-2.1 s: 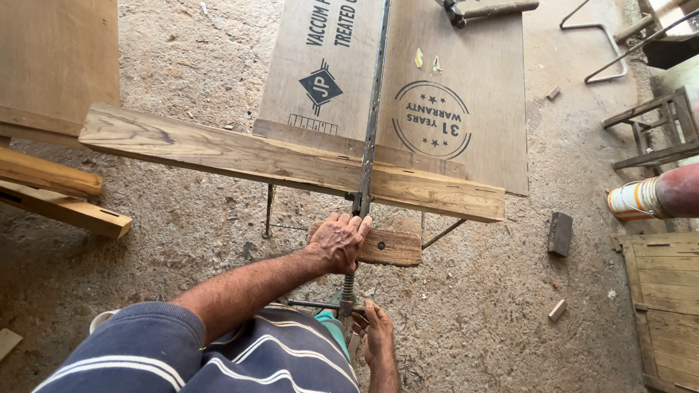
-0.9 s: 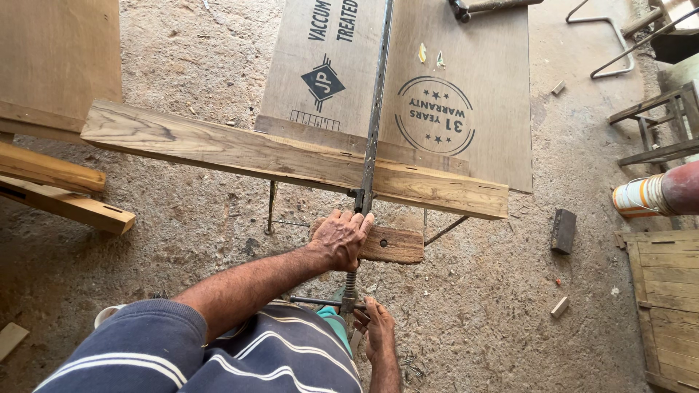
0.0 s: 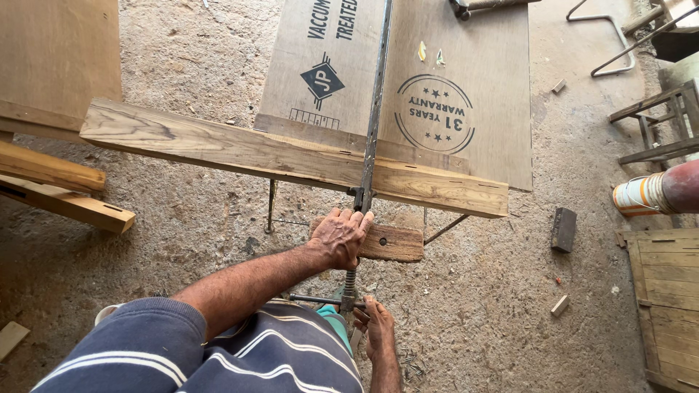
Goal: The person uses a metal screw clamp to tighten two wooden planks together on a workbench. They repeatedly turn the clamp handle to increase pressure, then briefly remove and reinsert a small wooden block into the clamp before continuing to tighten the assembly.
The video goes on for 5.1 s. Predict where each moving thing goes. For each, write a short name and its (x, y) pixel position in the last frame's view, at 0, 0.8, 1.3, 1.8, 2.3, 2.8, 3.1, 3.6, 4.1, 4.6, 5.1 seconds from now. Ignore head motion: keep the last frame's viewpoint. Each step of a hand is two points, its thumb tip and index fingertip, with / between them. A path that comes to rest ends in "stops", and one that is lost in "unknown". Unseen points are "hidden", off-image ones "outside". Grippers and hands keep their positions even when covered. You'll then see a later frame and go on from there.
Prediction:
metal clamp screw handle: (334, 302) (336, 301) (341, 298) (344, 301) (346, 302) (348, 304) (348, 293) stops
left hand: (351, 260)/(366, 211) (311, 310)/(308, 283) (314, 317)/(300, 306) (320, 322)/(295, 315) (347, 296)/(335, 319) (351, 294)/(344, 309) (312, 265)/(311, 272) (302, 266)/(302, 273) (274, 274)/(271, 268) (251, 279)/(241, 267) (252, 282)/(241, 270)
right hand: (369, 298)/(363, 301) (362, 296)/(357, 297) (360, 270)/(354, 280) (358, 271)/(349, 285) (356, 272)/(346, 287) (349, 269)/(340, 288) (374, 275)/(363, 289) (348, 315)/(352, 320) (345, 319)/(350, 324) stops

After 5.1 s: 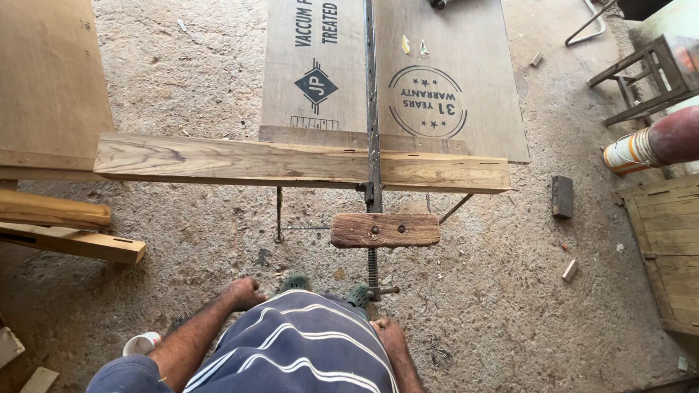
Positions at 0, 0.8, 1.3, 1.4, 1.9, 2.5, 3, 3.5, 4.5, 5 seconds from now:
metal clamp screw handle: (376, 293) (376, 293) (376, 293) (376, 293) (376, 293) (373, 295) (376, 294) (375, 295) (378, 296) (404, 299)
left hand: (270, 298)/(256, 288) (189, 151)/(277, 154) (303, 173)/(265, 59) (310, 179)/(267, 58) (314, 179)/(284, 88) (313, 165)/(285, 75) (343, 176)/(342, 120) (342, 242)/(351, 198) (369, 236)/(385, 209) (368, 232)/(386, 209)
right hand: (370, 320)/(372, 326) (363, 320)/(365, 322) (358, 328)/(361, 327) (358, 328)/(361, 327) (366, 324)/(367, 329) (398, 291)/(374, 296) (390, 290)/(372, 297) (387, 289)/(370, 296) (410, 280)/(396, 287) (417, 278)/(406, 286)

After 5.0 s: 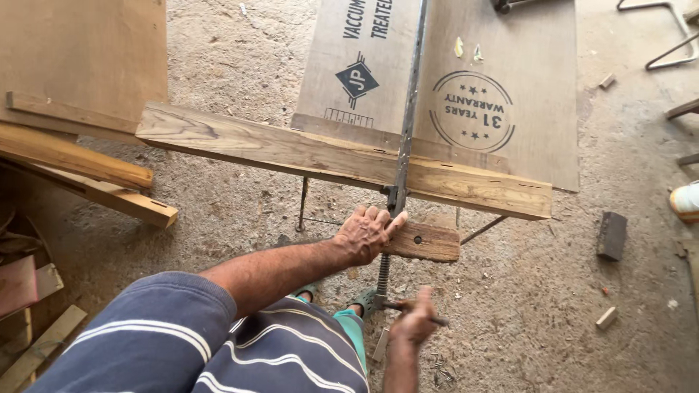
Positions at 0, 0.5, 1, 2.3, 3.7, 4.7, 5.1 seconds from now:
metal clamp screw handle: (404, 309) (382, 308) (380, 305) (385, 305) (398, 307) (377, 293) (365, 301)
right hand: (427, 291)/(414, 297) (364, 294)/(370, 315) (379, 295)/(362, 311) (386, 297)/(373, 311) (420, 301)/(428, 312) (375, 302)/(378, 308) (346, 308)/(344, 303)

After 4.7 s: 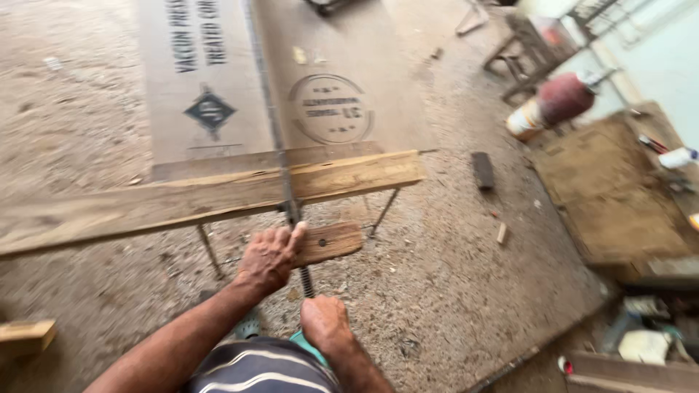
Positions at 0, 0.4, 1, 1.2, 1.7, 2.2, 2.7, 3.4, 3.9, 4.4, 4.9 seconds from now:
metal clamp screw handle: (313, 308) (302, 323) (290, 324) (312, 317) (292, 322) (314, 317) (323, 321) (335, 313) (325, 320) (323, 328) (304, 329)
left hand: (287, 255)/(304, 222) (292, 257)/(305, 224) (292, 254)/(306, 225) (292, 256)/(305, 225) (290, 256)/(305, 225) (308, 322)/(320, 289) (365, 317)/(358, 322) (375, 312)/(371, 299) (328, 322)/(306, 327) (325, 327)/(297, 331) (289, 330)/(283, 347)
right hand: (314, 317)/(320, 322) (285, 338)/(283, 334) (297, 304)/(308, 294) (311, 303)/(312, 308) (325, 305)/(313, 306) (318, 301)/(304, 308) (344, 303)/(330, 313) (373, 288)/(371, 294) (341, 328)/(350, 320) (324, 332)/(339, 321) (321, 300)/(323, 316)

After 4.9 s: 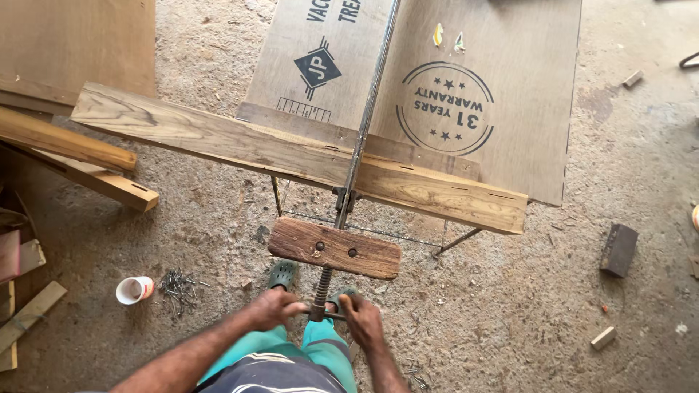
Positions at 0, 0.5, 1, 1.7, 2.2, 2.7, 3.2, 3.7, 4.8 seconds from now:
metal clamp screw handle: (319, 313) (295, 310) (291, 315) (319, 328) (317, 318) (320, 312) (322, 315) (326, 315) (332, 312)
left hand: (303, 307)/(292, 318) (269, 293)/(253, 309) (265, 266)/(297, 290) (379, 355)/(375, 341) (383, 342)/(375, 327) (334, 270)/(334, 213) (326, 276)/(330, 218) stops
right hand: (345, 296)/(345, 311) (309, 280)/(312, 298) (313, 294)/(314, 302) (318, 291)/(313, 299) (341, 293)/(333, 297) (360, 313)/(347, 309) (314, 308)/(316, 307) (306, 301)/(312, 303) (331, 308)/(334, 310)

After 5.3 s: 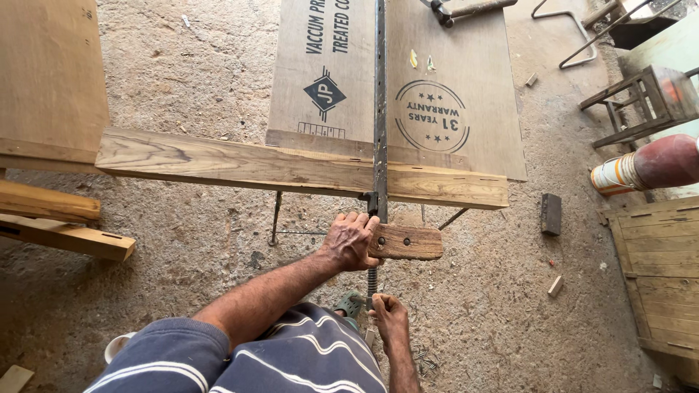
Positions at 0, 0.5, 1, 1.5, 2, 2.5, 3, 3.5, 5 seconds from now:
left hand: (379, 265)/(371, 220) (378, 261)/(371, 223) (370, 263)/(364, 217) (321, 97)/(341, 91) (383, 266)/(376, 219) (386, 264)/(379, 223) (380, 260)/(373, 217) (378, 259)/(371, 215) (384, 259)/(379, 216)
right hand: (375, 296)/(375, 301) (354, 300)/(352, 303) (352, 299)/(346, 304) (377, 300)/(382, 298) (371, 303)/(379, 292) (373, 302)/(378, 294) (366, 298)/(368, 299) (364, 297)/(366, 299) (375, 298)/(375, 298)

